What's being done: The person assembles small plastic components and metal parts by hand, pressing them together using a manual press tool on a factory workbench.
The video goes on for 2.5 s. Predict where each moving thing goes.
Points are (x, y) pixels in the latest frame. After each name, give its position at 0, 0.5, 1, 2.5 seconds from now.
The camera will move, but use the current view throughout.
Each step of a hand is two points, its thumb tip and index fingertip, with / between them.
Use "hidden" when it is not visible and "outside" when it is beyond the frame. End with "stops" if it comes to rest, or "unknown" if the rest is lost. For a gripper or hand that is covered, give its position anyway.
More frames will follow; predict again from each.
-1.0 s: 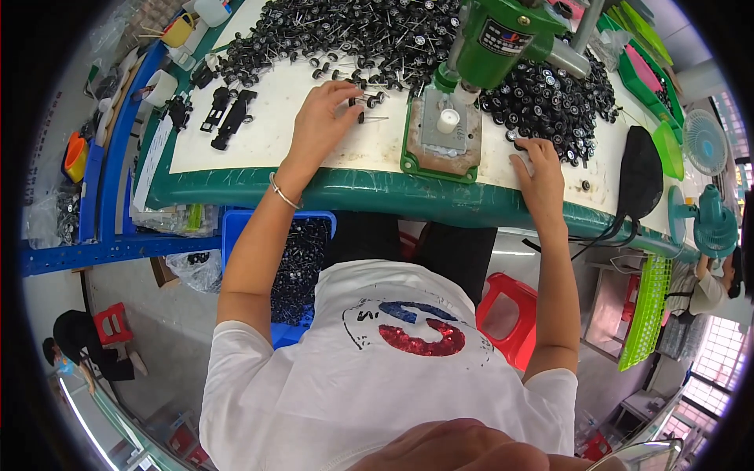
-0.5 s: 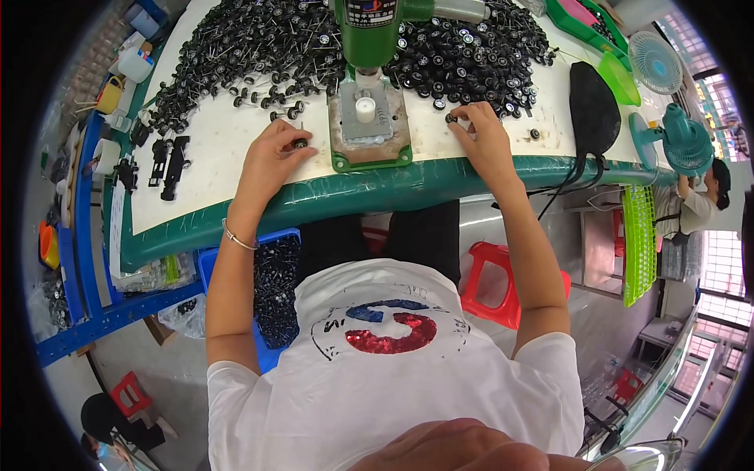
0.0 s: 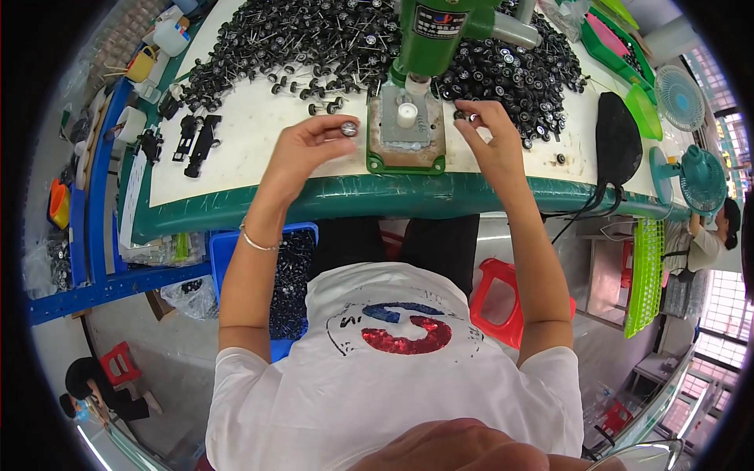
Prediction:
black wheel with metal axle: (349, 128) (371, 103) (405, 97) (407, 110)
black plastic wheel: (459, 115) (404, 108) hidden hidden
left hand: (349, 141)/(354, 123) (371, 115)/(371, 106) (404, 108)/(403, 103) (410, 105)/(410, 92)
right hand: (459, 125)/(460, 108) (406, 123)/(404, 106) (424, 124)/(425, 89) unknown

